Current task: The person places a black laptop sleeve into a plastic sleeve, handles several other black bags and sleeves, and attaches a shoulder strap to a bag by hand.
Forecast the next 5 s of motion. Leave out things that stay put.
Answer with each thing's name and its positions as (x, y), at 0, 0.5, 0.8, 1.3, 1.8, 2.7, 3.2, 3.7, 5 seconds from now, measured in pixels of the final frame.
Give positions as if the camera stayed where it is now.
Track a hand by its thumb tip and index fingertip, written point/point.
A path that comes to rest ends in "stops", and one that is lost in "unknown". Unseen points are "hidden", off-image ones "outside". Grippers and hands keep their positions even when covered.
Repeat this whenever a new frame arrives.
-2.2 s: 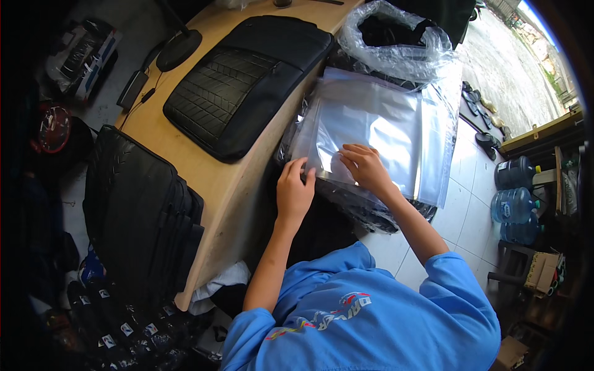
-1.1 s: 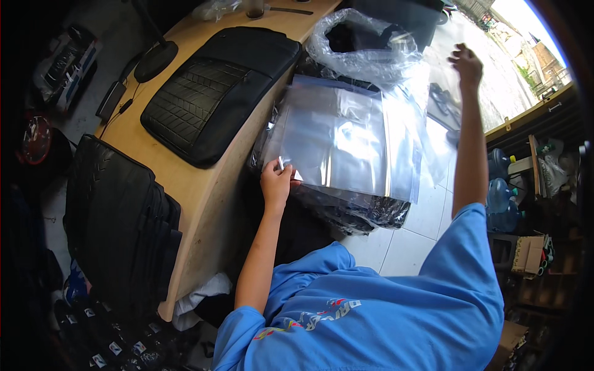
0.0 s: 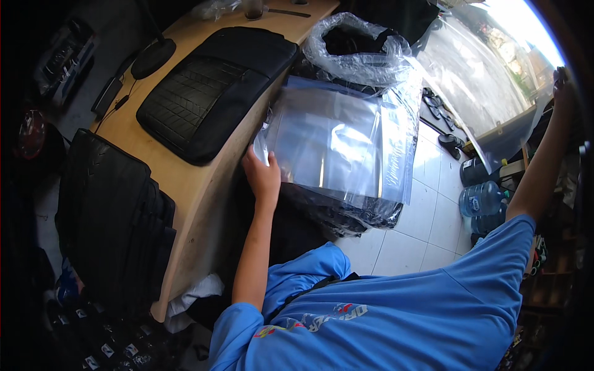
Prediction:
black laptop sleeve with chevron pattern: (216, 90) (216, 90) (216, 90) (216, 90) (216, 90) (216, 90) (216, 90) (216, 90) (327, 89)
clear plastic sleeve: hidden (482, 92) (341, 86) (166, 180) (128, 144) (113, 184) (101, 172) hidden (202, 98)
left hand: (273, 149)/(256, 142) (319, 147)/(312, 129) (191, 102)/outside (79, 64)/(85, 80) unknown

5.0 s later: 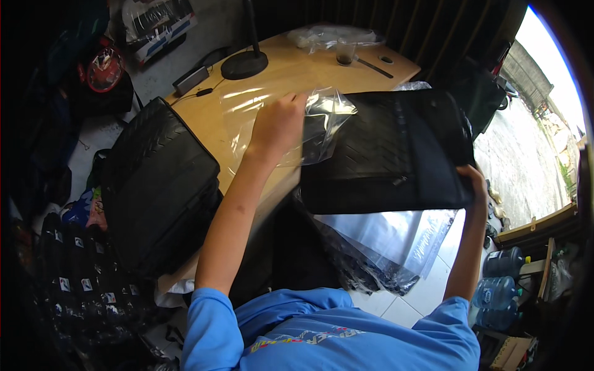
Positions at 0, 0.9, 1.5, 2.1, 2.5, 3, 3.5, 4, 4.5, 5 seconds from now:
black laptop sleeve with chevron pattern: (388, 151) (423, 183) (397, 181) (381, 184) (395, 198) (406, 210) (368, 179) (364, 203) (374, 195) (375, 182)
clear plastic sleeve: (283, 125) (286, 115) (280, 119) (284, 112) (287, 118) (287, 114) (280, 110) (287, 109) stops
left hand: (301, 103)/(301, 100) (310, 109)/(307, 112) (297, 125)/(298, 118) (304, 122)/(306, 121) (297, 110)/(303, 108) (308, 114)/(315, 110) (310, 117)/(311, 111) (312, 125)/(314, 122) (320, 132)/(326, 122) (321, 138)/(330, 125)
right hand: (461, 165)/(455, 155) (496, 206)/(497, 205) (470, 191)/(466, 197) (462, 203)/(453, 201) (466, 216)/(456, 216) (458, 221)/(448, 214) (441, 198)/(433, 193) (440, 223)/(429, 219) (441, 222)/(429, 220) (440, 210)/(431, 208)

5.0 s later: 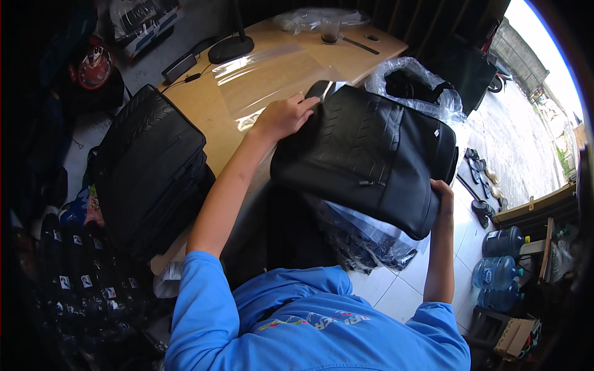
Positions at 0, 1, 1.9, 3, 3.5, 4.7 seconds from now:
black laptop sleeve with chevron pattern: (367, 156) (357, 150) (362, 149) (361, 149) (348, 139) (338, 133)
left hand: (308, 111)/(316, 99) (263, 131)/(266, 119) (267, 131)/(265, 117) (352, 71)/(339, 78) (324, 88)/(319, 80) (266, 102)/(268, 102)
right hand: (434, 180)/(424, 179) (420, 184)/(408, 178) (412, 191)/(401, 185) (402, 180)/(401, 163) (404, 165)/(396, 158) (389, 171)/(377, 163)

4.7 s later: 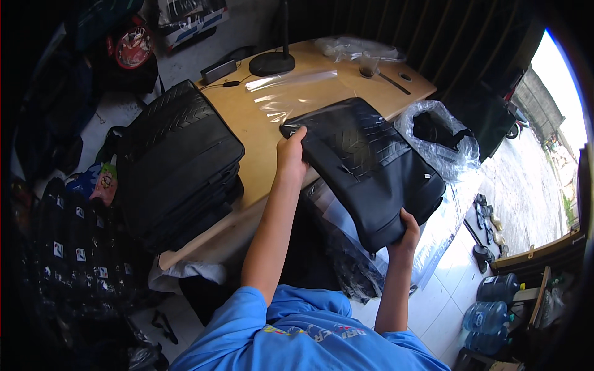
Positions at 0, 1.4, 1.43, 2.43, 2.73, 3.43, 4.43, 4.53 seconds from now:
black laptop sleeve with chevron pattern: (364, 167) (374, 144) (376, 144) (369, 178) (370, 179) (381, 177) (329, 142) (329, 142)
clear plastic sleeve: (314, 113) (279, 93) (279, 94) (305, 121) stops
left hand: (301, 124)/(303, 125) (329, 78)/(322, 71) (329, 78)/(322, 71) (290, 144)/(298, 138) (309, 145)/(312, 145) (394, 92)/(382, 96) (396, 89)/(385, 101) (396, 89)/(385, 103)
right hand: (404, 209)/(394, 200) (403, 207)/(394, 195) (405, 207)/(396, 195) (407, 218)/(396, 209) (407, 221)/(398, 212) (420, 211)/(417, 194) (377, 166)/(374, 159) (375, 165)/(372, 159)

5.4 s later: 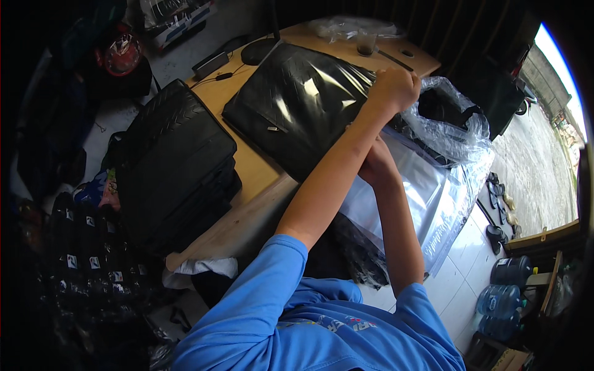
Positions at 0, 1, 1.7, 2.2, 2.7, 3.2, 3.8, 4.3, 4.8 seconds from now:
black laptop sleeve with chevron pattern: (304, 107) (338, 112) (325, 117) (326, 116) (328, 120) (343, 131) (358, 151) (340, 130) (322, 118)
clear plastic sleeve: (304, 104) (347, 117) (330, 133) (330, 131) (332, 132) (347, 139) (363, 154) (347, 140) (323, 135)
left hand: (414, 74)/(405, 86) (441, 173)/(443, 161) (341, 212)/(344, 191) (315, 232)/(320, 209) (326, 223)/(321, 219) (335, 187)/(332, 199) (314, 62)/(313, 69) (419, 261)/(431, 218) (338, 206)/(344, 191)
right hand: (353, 124)/(345, 124) (374, 120)/(365, 119) (348, 151)/(337, 149) (352, 138)/(340, 136) (362, 147)/(353, 142) (403, 157)/(396, 150) (423, 163)/(414, 161) (401, 146)/(392, 141) (348, 158)/(346, 156)

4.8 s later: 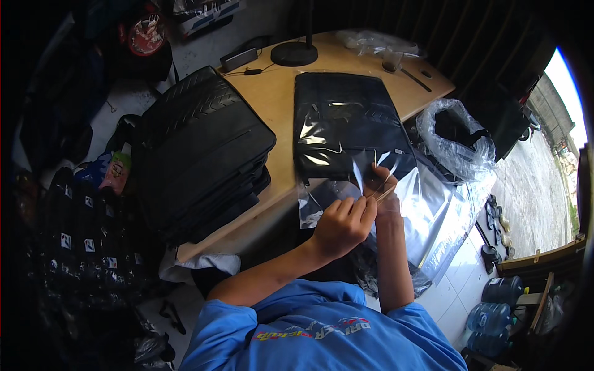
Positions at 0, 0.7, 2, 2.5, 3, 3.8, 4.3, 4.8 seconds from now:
black laptop sleeve with chevron pattern: (348, 125) (341, 120) (336, 124) (407, 108) (109, 161) outside outside outside
clear plastic sleeve: (350, 141) (344, 136) (342, 142) (408, 133) (146, 170) outside outside outside
left hand: (360, 209)/(368, 195) (305, 212)/(310, 187) (305, 175)/(315, 183) (315, 171)/(342, 184) (107, 315)/(122, 324) outside (284, 364)/(282, 370) (190, 332)/(189, 327)
right hand: (369, 166)/(367, 163) (371, 150)/(366, 148) (395, 143)/(388, 147) (473, 109)/(472, 96) unknown

